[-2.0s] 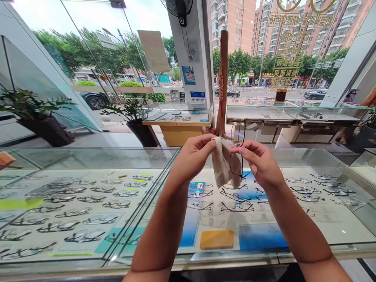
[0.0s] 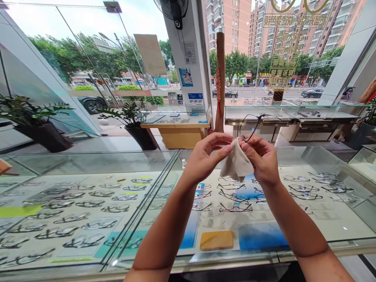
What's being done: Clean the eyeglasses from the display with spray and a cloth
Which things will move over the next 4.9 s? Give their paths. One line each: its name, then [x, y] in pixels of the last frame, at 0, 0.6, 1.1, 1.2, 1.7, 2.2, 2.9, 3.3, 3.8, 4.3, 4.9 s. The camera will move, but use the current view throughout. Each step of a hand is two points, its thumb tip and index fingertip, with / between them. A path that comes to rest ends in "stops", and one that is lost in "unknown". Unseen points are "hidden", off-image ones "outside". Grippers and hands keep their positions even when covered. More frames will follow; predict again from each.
dark thin-framed eyeglasses: [247, 138] [243, 140] [240, 140] [239, 141] [244, 139] [243, 136] [243, 137] [242, 138] [242, 137] [239, 137] [237, 151]
beige cleaning cloth: [237, 161] [240, 169] [239, 171] [238, 173] [245, 167] [240, 167] [237, 168] [236, 169] [238, 167] [234, 164] [223, 155]
left hand: [234, 147]/[233, 141] [240, 158]/[230, 158] [241, 163]/[240, 155] [243, 162]/[241, 160] [248, 156]/[245, 147] [241, 152]/[250, 147] [238, 152]/[246, 152] [244, 153]/[244, 147] [242, 159]/[248, 153] [235, 142]/[242, 147] [217, 131]/[226, 141]
right hand: [241, 143]/[242, 147] [244, 145]/[241, 148] [241, 147]/[239, 146] [239, 148]/[238, 147] [245, 142]/[242, 143] [247, 137]/[244, 145] [243, 139]/[244, 144] [241, 141]/[243, 145] [244, 137]/[246, 144] [238, 140]/[239, 143] [233, 152]/[238, 157]

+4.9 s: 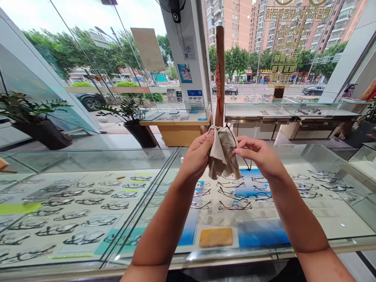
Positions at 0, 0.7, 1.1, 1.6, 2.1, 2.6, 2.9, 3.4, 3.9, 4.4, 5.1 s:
dark thin-framed eyeglasses: [236, 149] [231, 155] [236, 153] [233, 155] [231, 159] [238, 155] [230, 162] [233, 146] [241, 144] [238, 149] [240, 152]
beige cleaning cloth: [223, 153] [225, 157] [228, 155] [221, 160] [221, 159] [227, 156] [221, 159] [215, 149] [178, 152] [156, 185] [149, 206]
left hand: [216, 129]/[226, 138] [231, 138]/[226, 143] [230, 145]/[232, 141] [219, 131]/[227, 145] [229, 136]/[225, 146] [235, 151]/[231, 141] [222, 132]/[220, 149] [205, 123]/[215, 132] [170, 118]/[173, 127] [159, 179]/[159, 179] [225, 158]/[223, 121]
right hand: [233, 150]/[238, 155] [225, 157]/[232, 161] [236, 151]/[239, 155] [230, 156]/[229, 157] [225, 159]/[225, 163] [235, 154]/[235, 159] [226, 163]/[226, 167] [233, 149]/[236, 153] [242, 147]/[243, 148] [239, 147]/[239, 153] [245, 151]/[243, 159]

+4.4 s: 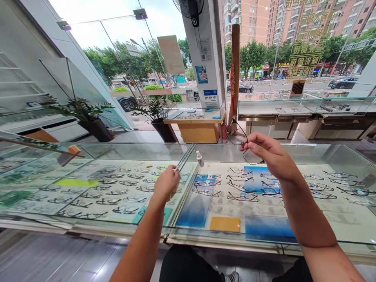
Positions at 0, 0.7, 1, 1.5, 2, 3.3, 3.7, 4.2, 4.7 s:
dark thin-framed eyeglasses: [245, 144] [247, 148] [247, 151] [251, 151] [235, 128] [242, 125] [241, 124] [243, 124] [245, 124]
beige cleaning cloth: [176, 174] [172, 186] stops
left hand: [178, 170]/[178, 170] [233, 153]/[231, 118] [239, 151]/[239, 127] [244, 155]/[240, 127] [227, 135]/[208, 113] [231, 133]/[218, 120] [230, 132]/[215, 113] [232, 132]/[217, 115] [233, 132]/[221, 118]
right hand: [246, 142]/[247, 148] [251, 146]/[249, 154] [252, 148]/[251, 157] [254, 148]/[253, 158] [254, 142]/[264, 123] [263, 133]/[271, 118] [261, 132]/[267, 119] [262, 134]/[271, 118] [263, 133]/[271, 117]

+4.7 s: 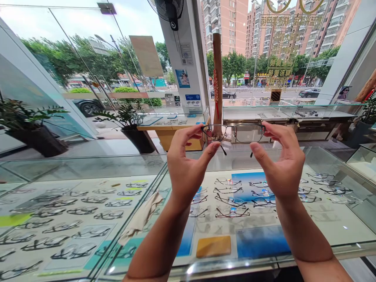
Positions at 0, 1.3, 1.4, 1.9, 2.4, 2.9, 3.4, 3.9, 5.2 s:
left hand: [219, 142]/[204, 126] [217, 140]/[201, 124] [218, 140]/[203, 123] [222, 141]/[206, 126] [219, 140]/[196, 122] [222, 143]/[195, 124] [225, 145]/[202, 124] [225, 144]/[202, 121] [226, 146]/[198, 128]
right hand: [252, 142]/[259, 125] [247, 141]/[256, 127] [247, 142]/[256, 127] [246, 143]/[257, 128] [247, 142]/[254, 123] [260, 135]/[256, 126] [264, 131]/[258, 130] [262, 132]/[260, 131] [260, 130]/[257, 132]

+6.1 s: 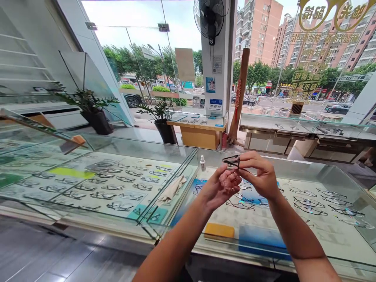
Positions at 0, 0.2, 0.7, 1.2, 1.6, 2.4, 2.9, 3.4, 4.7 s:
dark thin-framed eyeglasses: [233, 163] [214, 168] [214, 167] [212, 172] [211, 172] [210, 176] stops
white display case drawer: hidden hidden hidden hidden hidden [314, 275] hidden hidden outside
left hand: [230, 163]/[234, 169] [220, 171]/[226, 179] [196, 200]/[192, 202] [198, 279]/outside [208, 256]/[207, 261] [235, 273]/[236, 263] [277, 261]/[285, 251] [285, 268]/[287, 254] [274, 245]/[277, 232]
right hand: [236, 169]/[234, 168] [222, 176]/[220, 176] [220, 170]/[220, 172] [214, 175]/[214, 169] [210, 174]/[210, 169] [346, 265]/[340, 265] unknown

